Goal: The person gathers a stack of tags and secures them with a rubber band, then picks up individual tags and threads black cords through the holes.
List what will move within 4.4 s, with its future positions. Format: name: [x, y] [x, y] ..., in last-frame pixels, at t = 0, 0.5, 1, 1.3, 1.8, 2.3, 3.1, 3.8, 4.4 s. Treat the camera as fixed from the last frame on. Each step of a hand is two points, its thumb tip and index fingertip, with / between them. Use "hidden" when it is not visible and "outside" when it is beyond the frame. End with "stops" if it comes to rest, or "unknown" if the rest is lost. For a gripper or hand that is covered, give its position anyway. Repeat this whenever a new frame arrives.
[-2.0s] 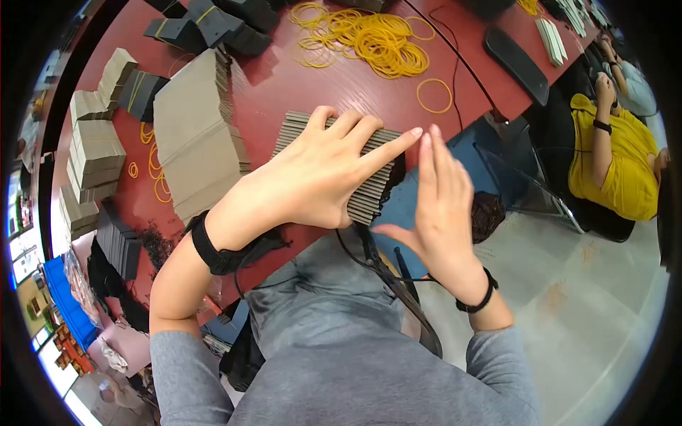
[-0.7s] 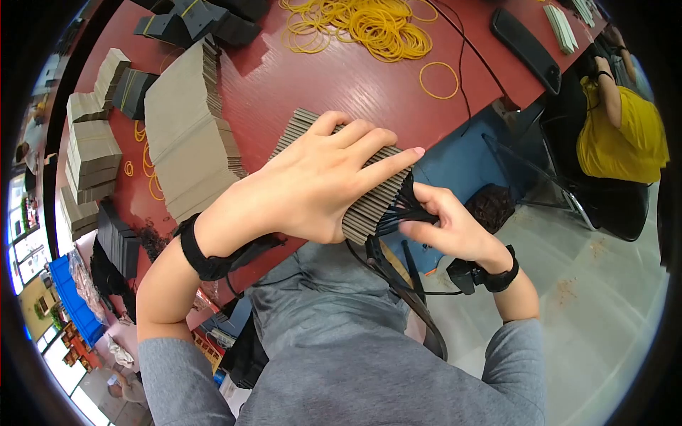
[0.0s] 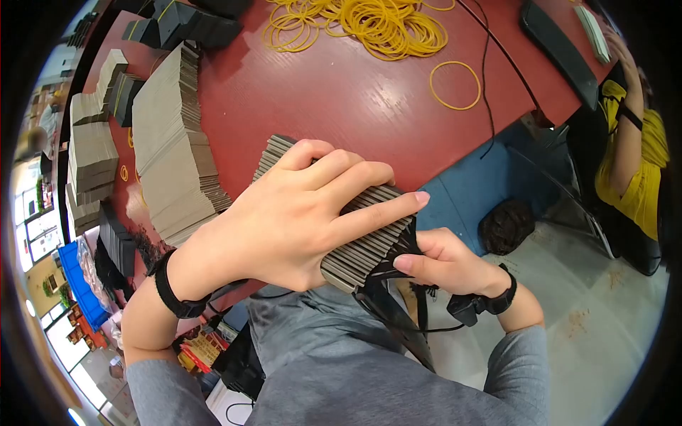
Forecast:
stack of cardboard tags with black cords: [346, 220] [348, 221] [353, 221] [356, 224] [356, 223] [357, 212] [353, 196] [355, 205] [354, 205]
left hand: [330, 254]/[411, 199] [335, 253]/[411, 192] [344, 257]/[417, 189] [337, 252]/[416, 188] [335, 251]/[416, 185] [332, 250]/[411, 220] [329, 227]/[359, 207] [339, 263]/[360, 222] [325, 253]/[360, 214]
right hand: [394, 259]/[381, 271] [396, 261]/[378, 256] [390, 252]/[389, 245] [390, 255]/[395, 266] [383, 251]/[381, 252] [386, 238]/[382, 232] [397, 231]/[382, 208] [395, 248]/[384, 231] [396, 248]/[380, 221]

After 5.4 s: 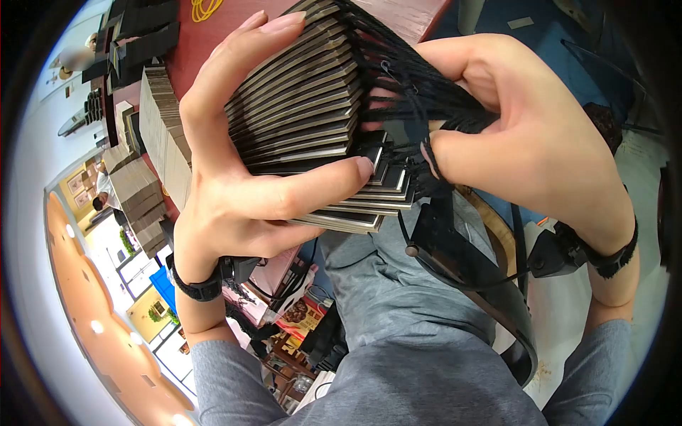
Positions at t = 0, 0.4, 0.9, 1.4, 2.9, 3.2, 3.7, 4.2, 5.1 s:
stack of cardboard tags with black cords: [314, 122] [309, 109] [302, 107] [279, 94] [278, 110] [283, 112] [278, 110] [280, 113] [288, 114]
left hand: [311, 202]/[316, 162] [307, 181]/[306, 132] [311, 194]/[316, 118] [281, 156]/[285, 96] [300, 221]/[287, 127] [301, 226]/[294, 134] [306, 210]/[294, 130] [305, 211]/[298, 142] [295, 188]/[304, 144]
right hand: [409, 146]/[368, 79] [449, 111]/[411, 69] [445, 123]/[418, 82] [431, 114]/[406, 76] [370, 120]/[353, 108] [391, 136]/[358, 103] [360, 117]/[356, 107] [403, 116]/[378, 111] [400, 139]/[343, 125]

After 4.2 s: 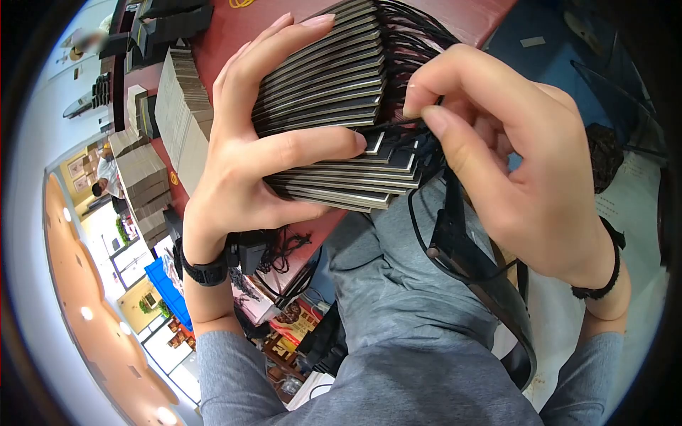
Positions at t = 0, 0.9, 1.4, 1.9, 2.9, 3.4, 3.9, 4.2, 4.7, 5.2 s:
stack of cardboard tags with black cords: [332, 106] [336, 110] [336, 110] [336, 109] [326, 102] [310, 98] [256, 128] [268, 119] [317, 139] [318, 150]
left hand: [338, 206]/[344, 137] [327, 184]/[348, 140] [334, 197]/[356, 137] [349, 200]/outside [343, 172]/[283, 1] [333, 153]/outside [305, 192]/outside [303, 191]/outside [327, 206]/outside [329, 225]/[350, 12]
right hand: [450, 124]/[431, 117] [440, 144]/[395, 126] [438, 139]/[433, 127] [440, 155]/[403, 14] [422, 128]/[367, 2] [405, 132]/outside unknown

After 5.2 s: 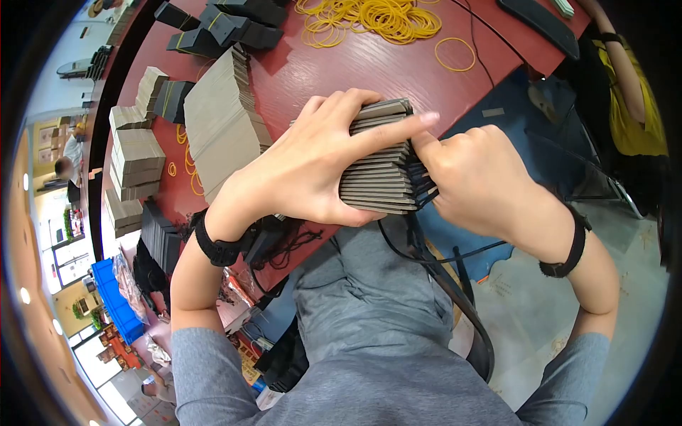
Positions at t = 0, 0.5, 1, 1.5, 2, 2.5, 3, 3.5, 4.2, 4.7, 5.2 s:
stack of cardboard tags with black cords: [371, 160] [378, 151] [316, 118] [299, 117] [306, 109] [309, 106] [288, 98] [303, 91] [307, 105] [310, 102] [318, 99]
left hand: [361, 209]/[420, 101] [372, 212]/[380, 53] [348, 202]/[244, 34] [330, 184]/[241, 36] [339, 174]/[247, 32] [346, 168]/[229, 36] [326, 164]/[227, 45] [355, 162]/[269, 45] [341, 167]/[265, 48] [356, 158]/[286, 42] [355, 165]/[294, 44]
right hand: [441, 172]/[436, 154] [441, 176]/[426, 140] [371, 135]/[338, 91] [352, 113]/[316, 62] [344, 106]/[320, 77] [352, 108]/[325, 32] [284, 182]/[298, 10] [283, 197]/[317, 15] [290, 197]/[306, 25] [293, 190]/[320, 13] [289, 175]/[331, 19]

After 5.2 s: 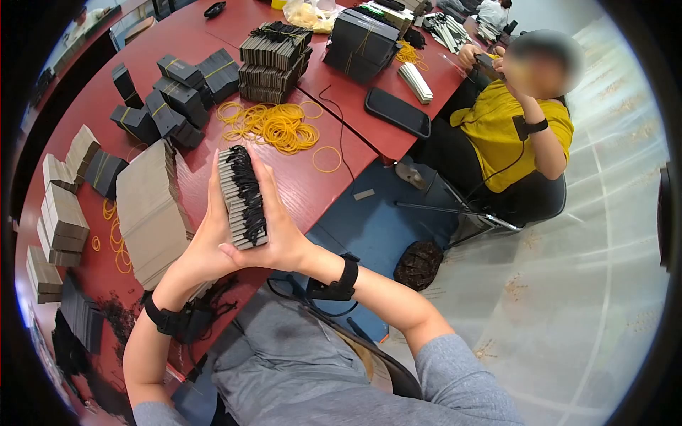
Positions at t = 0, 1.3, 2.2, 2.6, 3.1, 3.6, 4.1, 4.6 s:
stack of cardboard tags with black cords: [242, 198] [241, 200] [248, 213] [241, 216] [236, 215] [245, 221] [278, 231] [277, 249]
left hand: [265, 243]/[226, 155] [272, 245]/[233, 168] [242, 237]/[231, 162] [222, 232]/[227, 164] [201, 226]/[227, 159] [215, 243]/[239, 177] [241, 246]/[274, 187] [247, 263]/[277, 209]
right hand: [221, 251]/[256, 144] [240, 271]/[253, 143] [280, 272]/[260, 180] [264, 258]/[263, 160] [243, 247]/[232, 197] [264, 235]/[274, 220] [298, 289]/[316, 247] [307, 290]/[325, 265]

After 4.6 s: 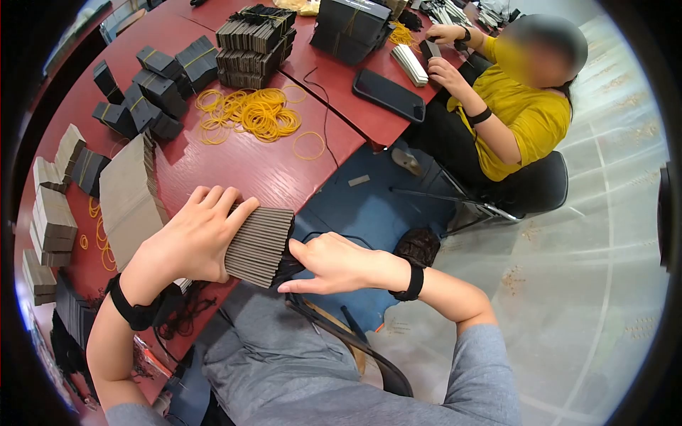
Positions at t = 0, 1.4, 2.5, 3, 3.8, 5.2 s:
stack of cardboard tags with black cords: [254, 244] [254, 246] [250, 242] [246, 245] [240, 237] [218, 195]
left hand: [223, 259]/[252, 202] [223, 266]/[252, 204] [219, 257]/[250, 197] [217, 258]/[248, 199] [209, 251]/[237, 193] [234, 262]/[207, 153]
right hand: [286, 286]/[306, 259] [290, 272]/[313, 255] [298, 193]/[272, 195] [285, 208]/[269, 223] [281, 229]/[288, 226] [210, 279]/[234, 117]

